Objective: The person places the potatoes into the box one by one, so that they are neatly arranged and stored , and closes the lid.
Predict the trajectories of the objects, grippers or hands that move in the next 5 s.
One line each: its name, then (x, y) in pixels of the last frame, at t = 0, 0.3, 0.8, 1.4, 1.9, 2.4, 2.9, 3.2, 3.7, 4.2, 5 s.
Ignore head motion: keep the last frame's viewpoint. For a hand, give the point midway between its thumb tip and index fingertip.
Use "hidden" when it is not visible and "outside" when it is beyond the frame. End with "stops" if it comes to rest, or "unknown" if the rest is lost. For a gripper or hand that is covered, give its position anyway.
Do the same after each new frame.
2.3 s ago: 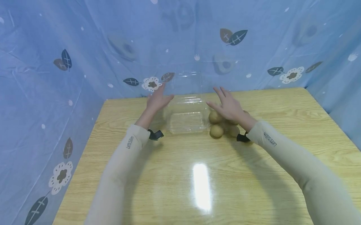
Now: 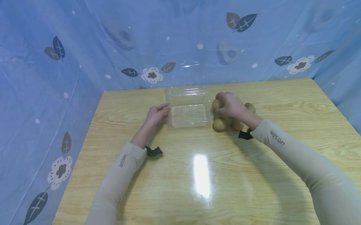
round potato: (218, 105) (217, 101) (202, 98) (180, 105) (175, 107) stops
right hand: (218, 104) (217, 100) (201, 99) (178, 105) (174, 108) (174, 106) (173, 106) (175, 106) (184, 108) (199, 106) (235, 103)

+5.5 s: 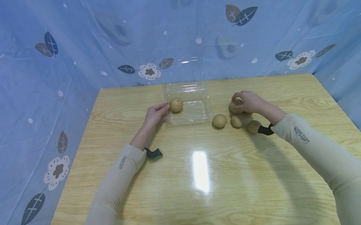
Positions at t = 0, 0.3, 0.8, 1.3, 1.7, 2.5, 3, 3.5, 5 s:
large potato: (236, 106) (235, 106) (235, 106) (234, 106) (233, 104) (207, 95) (195, 99) (188, 103) (188, 103)
right hand: (234, 104) (233, 105) (233, 106) (233, 106) (232, 103) (206, 97) (194, 100) (186, 104) (186, 103)

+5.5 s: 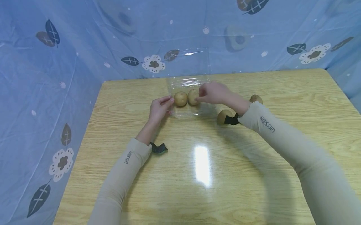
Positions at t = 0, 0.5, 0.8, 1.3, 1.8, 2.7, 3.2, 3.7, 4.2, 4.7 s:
dark oval potato: (256, 100) (256, 100) (256, 100) (256, 100) (260, 102) (256, 100) (246, 95) (217, 87) (205, 90) (204, 92)
right hand: (200, 100) (211, 104) (229, 101) (253, 99) (257, 101) (253, 100) (243, 96) (214, 87) (204, 92) (202, 94)

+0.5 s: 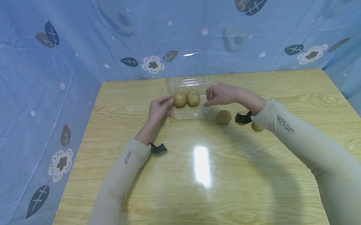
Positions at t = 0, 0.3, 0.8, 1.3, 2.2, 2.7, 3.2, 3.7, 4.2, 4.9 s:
dark oval potato: (254, 102) (254, 102) (254, 102) (257, 102) (253, 100) (243, 95) (215, 87) (203, 91) (202, 93) (203, 95)
right hand: (209, 104) (228, 101) (251, 99) (256, 101) (252, 101) (241, 96) (213, 87) (203, 92) stops

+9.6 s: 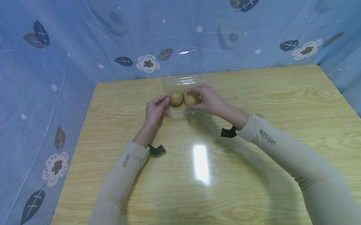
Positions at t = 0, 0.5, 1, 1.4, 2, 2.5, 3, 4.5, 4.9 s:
round potato: (192, 100) (180, 103) (178, 107) (178, 107) stops
right hand: (190, 101) (179, 103) (177, 105) (177, 106) (177, 107) (177, 106) (177, 105) (229, 114) (236, 115)

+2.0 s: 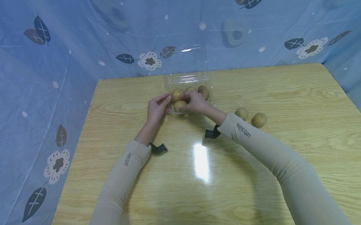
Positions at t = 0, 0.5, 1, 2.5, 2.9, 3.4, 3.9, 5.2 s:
small potato: (241, 114) (241, 114) (241, 114) (241, 114) (241, 114) (242, 115) (241, 114) (213, 96)
right hand: (179, 106) (179, 104) (180, 104) (232, 113) (239, 114) (241, 116) (241, 114) (212, 96)

